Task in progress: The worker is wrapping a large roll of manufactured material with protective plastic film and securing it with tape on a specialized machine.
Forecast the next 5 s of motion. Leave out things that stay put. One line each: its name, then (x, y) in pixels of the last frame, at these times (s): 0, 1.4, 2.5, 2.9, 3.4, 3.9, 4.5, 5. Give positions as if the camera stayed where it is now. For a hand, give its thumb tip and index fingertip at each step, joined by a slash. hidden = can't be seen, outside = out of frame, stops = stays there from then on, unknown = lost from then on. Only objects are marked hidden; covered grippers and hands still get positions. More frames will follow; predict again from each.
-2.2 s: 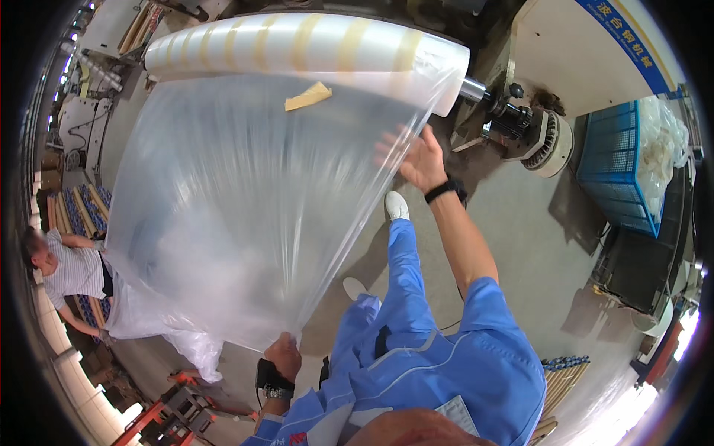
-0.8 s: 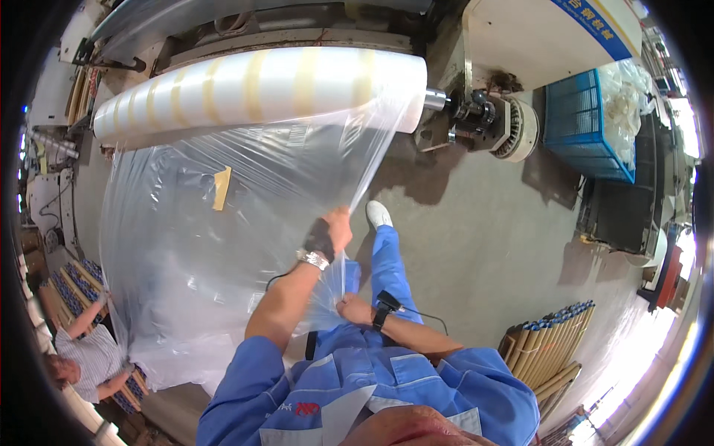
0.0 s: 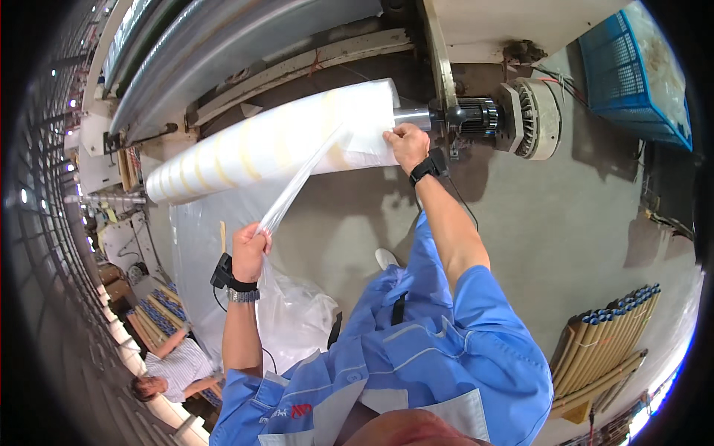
large white film roll with yellow stripes: (273, 143) (214, 174) (172, 180) stops
clear plastic film sheet: (245, 284) (224, 286) (222, 287) (230, 282) (229, 282) (248, 269) (237, 277) (247, 276)
thin cutting blade: hidden hidden hidden (282, 147) (196, 191) (170, 199) (183, 203) (183, 202)
left hand: (265, 235)/(272, 238) (359, 249)/(361, 243) (338, 254)/(341, 260) (308, 252)/(311, 238) (276, 257)/(267, 234) (271, 244)/(275, 242) (253, 250)/(254, 248) (257, 256)/(258, 253)
right hand: (386, 135)/(395, 133) (383, 173)/(382, 174) outside (288, 142)/(288, 147) (193, 189)/(199, 185) (171, 198)/(169, 196) (184, 202)/(184, 201) (184, 199)/(183, 198)

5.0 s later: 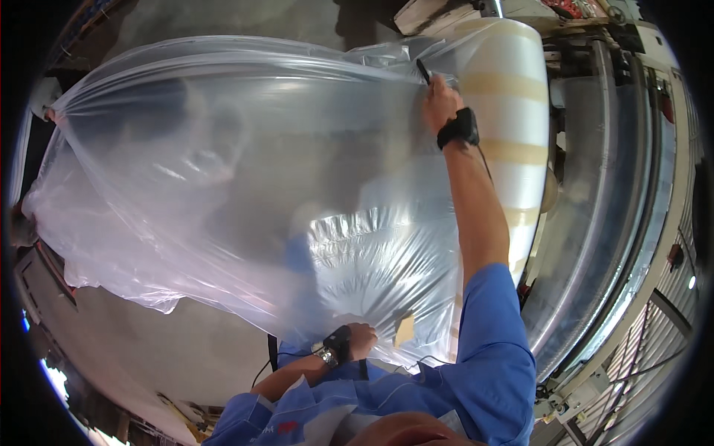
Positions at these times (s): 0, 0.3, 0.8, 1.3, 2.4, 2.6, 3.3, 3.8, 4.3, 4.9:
large white film roll with yellow stripes: (513, 173) (513, 173) (513, 173) (513, 173) (513, 173) (513, 173) (485, 326) (494, 360) (500, 380) (500, 380)
clear plastic film sheet: (229, 190) (226, 196) (332, 380) (295, 393) (115, 250) (143, 263) hidden hidden outside outside
thin cutting blade: (425, 74) (424, 116) (425, 306) hidden (330, 205) (396, 293) (465, 394) (499, 415) (519, 403) hidden
left hand: (366, 347)/(367, 345) (364, 351)/(366, 349) (342, 350)/(338, 344) (275, 393)/(262, 390) (147, 322)/(144, 322) (207, 226)/(201, 211) (442, 326)/(452, 313) (444, 348)/(456, 339) (424, 356)/(430, 343) (412, 356)/(407, 346)
right hand: (435, 89)/(434, 82) (425, 132)/(423, 127) (428, 317)/(426, 312) (414, 387)/(413, 382) (335, 222)/(334, 220) (392, 304)/(390, 300) (457, 398)/(456, 395) (492, 418)/(493, 415) (517, 405)/(517, 404) (503, 399)/(504, 398)

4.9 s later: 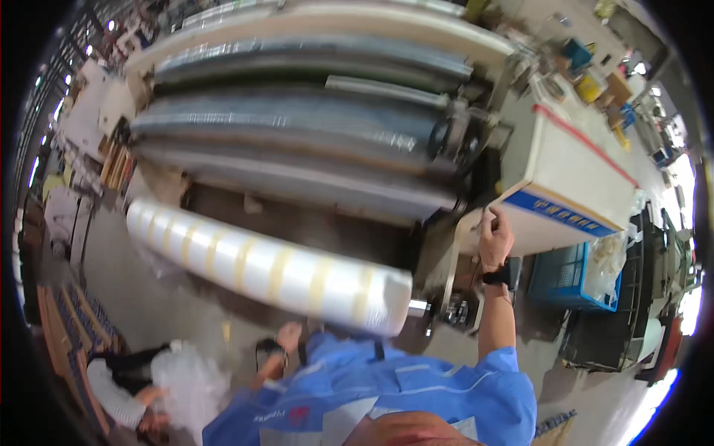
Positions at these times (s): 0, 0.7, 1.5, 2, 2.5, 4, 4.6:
clear film end of the roll: (168, 260) (168, 260) (283, 295) (262, 294) (262, 305) (250, 300) (256, 298)
left hand: (300, 328)/(298, 324) (298, 310)/(297, 314) (301, 297)/(306, 292) (295, 312)/(303, 313) (277, 310)/(285, 311) (270, 300)/(276, 304) (285, 304)/(292, 308)
right hand: (486, 218)/(489, 214) (388, 340)/(392, 335) (381, 360)/(380, 361) (403, 353)/(403, 356) (402, 333)/(402, 340) (407, 293)/(405, 297) (367, 261)/(366, 260)

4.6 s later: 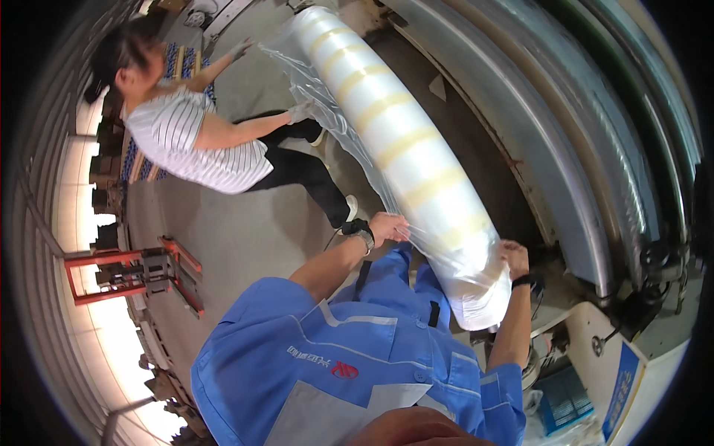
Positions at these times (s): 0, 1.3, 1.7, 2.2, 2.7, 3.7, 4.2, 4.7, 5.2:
clear film end of the roll: (374, 178) (403, 185) (465, 169) (473, 112) (486, 115) (479, 127) (470, 119) (477, 121) (469, 123)
left hand: (404, 217)/(406, 225) (412, 176)/(420, 187) (512, 120)/(511, 133) (548, 117)/(547, 123) (563, 151)/(561, 150) (582, 196)/(576, 171) (574, 205)/(571, 174) (574, 199)/(577, 167) (571, 208)/(576, 169)
right hand: (499, 247)/(499, 244) (545, 351)/(539, 348) (588, 320)/(585, 316) (595, 273)/(592, 271) (589, 286)/(595, 283) (591, 247)/(600, 242) (506, 297)/(513, 306) (511, 284)/(511, 296) (490, 289)/(492, 293)

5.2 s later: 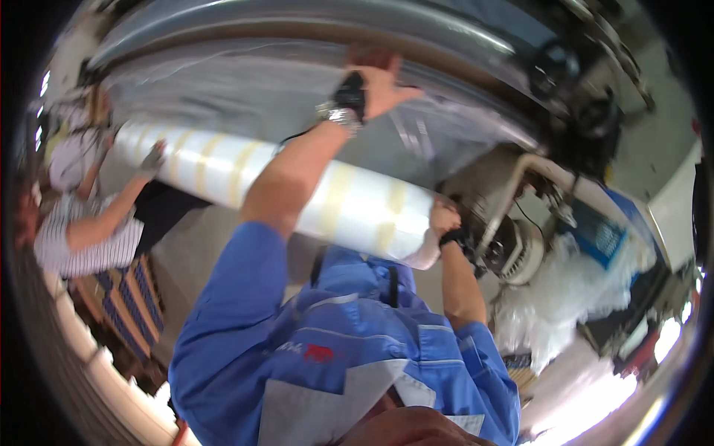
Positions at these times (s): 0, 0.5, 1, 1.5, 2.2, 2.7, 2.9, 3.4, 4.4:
large white film roll with yellow stripes: (268, 178) (286, 183) stops
clear film end of the roll: (284, 100) (307, 92) (291, 89) (326, 86) (311, 90) (310, 93) (344, 91) (362, 89) (326, 85)
left hand: (417, 95)/(392, 54) (413, 92)/(391, 53) (416, 78)/(401, 43) (465, 137)/(464, 124) (469, 112)/(468, 110) (495, 114)/(492, 103) (493, 101)/(476, 95) (495, 105)/(485, 95) (469, 145)/(468, 144)
right hand: (434, 206)/(441, 206) (466, 169)/(477, 168) (477, 158)/(476, 153) (488, 145)/(487, 140) (449, 177)/(448, 174) (463, 188)/(454, 191) (460, 183)/(452, 183) (479, 150)/(481, 142) (475, 163)/(473, 157)

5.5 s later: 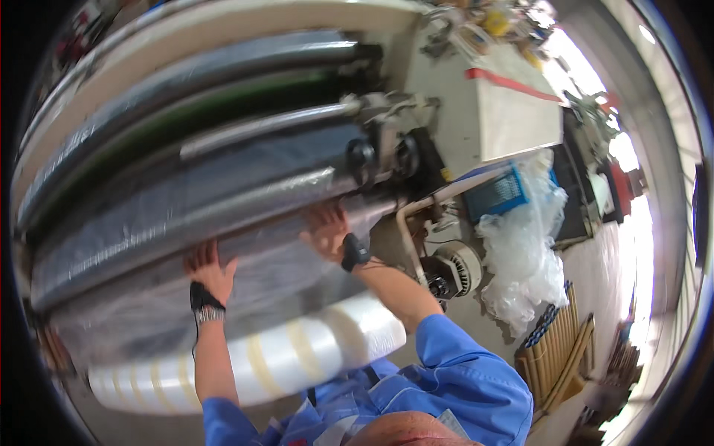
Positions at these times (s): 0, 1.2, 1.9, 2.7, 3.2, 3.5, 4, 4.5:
clear film end of the roll: (251, 288) (218, 282) (225, 283) (215, 290) stops
yellow tape roll: hidden hidden (559, 74) (569, 91) (481, 316) (445, 371) (419, 330) (378, 284)
left hand: (234, 260)/(212, 238) (330, 238)/(318, 207) (344, 253)/(326, 230) (441, 353)/(429, 352) (416, 295)/(447, 290) (414, 336)/(417, 331) (328, 235)/(326, 233) (316, 199)/(314, 195)
right hand: (304, 236)/(308, 210) (424, 334)/(423, 325) (568, 143)/(571, 134) (559, 89)/(553, 82) (468, 316)/(470, 313) (438, 364)/(444, 360) (408, 330)/(405, 337) (377, 287)/(374, 292)

